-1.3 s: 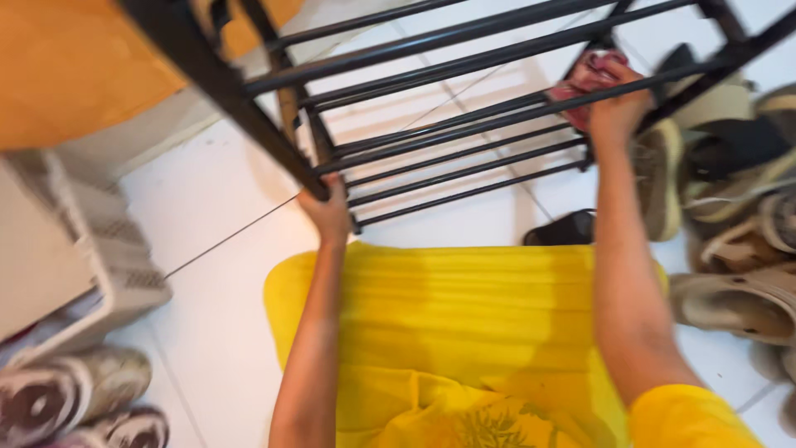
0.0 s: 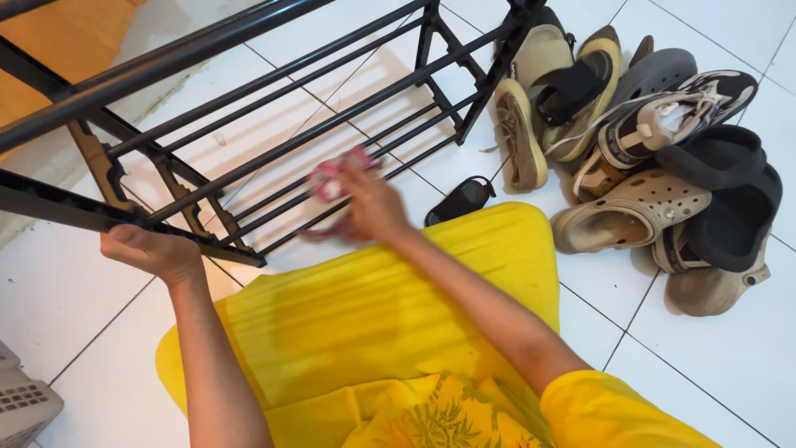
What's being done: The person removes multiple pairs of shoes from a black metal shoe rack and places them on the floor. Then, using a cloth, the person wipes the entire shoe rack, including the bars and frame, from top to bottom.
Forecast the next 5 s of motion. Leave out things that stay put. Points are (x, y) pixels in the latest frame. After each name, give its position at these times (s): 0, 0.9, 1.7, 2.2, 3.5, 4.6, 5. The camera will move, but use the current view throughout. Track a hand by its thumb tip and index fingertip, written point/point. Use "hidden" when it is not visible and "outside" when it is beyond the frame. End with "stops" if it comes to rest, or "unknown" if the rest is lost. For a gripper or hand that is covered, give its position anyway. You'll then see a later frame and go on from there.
black metal shoe rack: (267, 112) (241, 74) (313, 97) (297, 98) (288, 108) (302, 142) (290, 148)
red and white patterned cloth: (338, 184) (433, 151) (432, 78) (421, 79) (443, 118) (433, 168) (313, 225)
left hand: (120, 237)/(138, 236) (179, 214)/(185, 214) (211, 227)/(216, 221) (208, 223)/(199, 224) (205, 220)/(219, 229) (198, 224)/(209, 231) (195, 227)/(209, 238)
right hand: (356, 197)/(334, 172) (436, 147)/(445, 142) (416, 89)/(415, 79) (421, 98)/(428, 73) (442, 146)/(459, 114) (442, 174)/(448, 154) (320, 238)/(314, 231)

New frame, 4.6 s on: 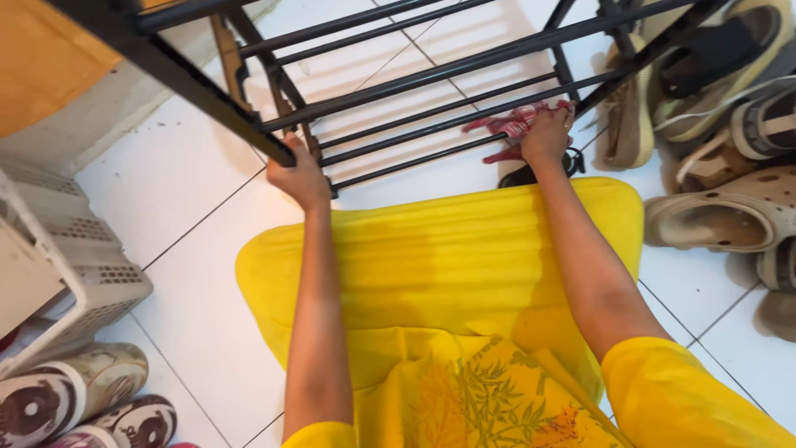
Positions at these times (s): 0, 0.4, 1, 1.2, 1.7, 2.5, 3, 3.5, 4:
black metal shoe rack: (404, 68) (392, 71) (399, 43) (398, 28) (395, 26) (400, 35) (392, 32) (419, 10) outside
red and white patterned cloth: (520, 126) (386, 163) (464, 144) (548, 86) (383, 129) (500, 57) (325, 90) (361, 161) (689, 84)
left hand: (289, 136)/(297, 146) (287, 138)/(297, 152) (289, 135)/(299, 148) (285, 132)/(294, 143) (287, 134)/(294, 138) (297, 135)/(299, 146) (295, 135)/(299, 145) (287, 136)/(295, 144) (267, 115)/(218, 108)
right hand: (527, 134)/(540, 113) (391, 177)/(386, 169) (491, 116)/(490, 111) (557, 83)/(562, 57) (369, 146)/(362, 133) (474, 54)/(474, 45) (307, 112)/(302, 93) (392, 168)/(378, 168) (693, 105)/(713, 76)

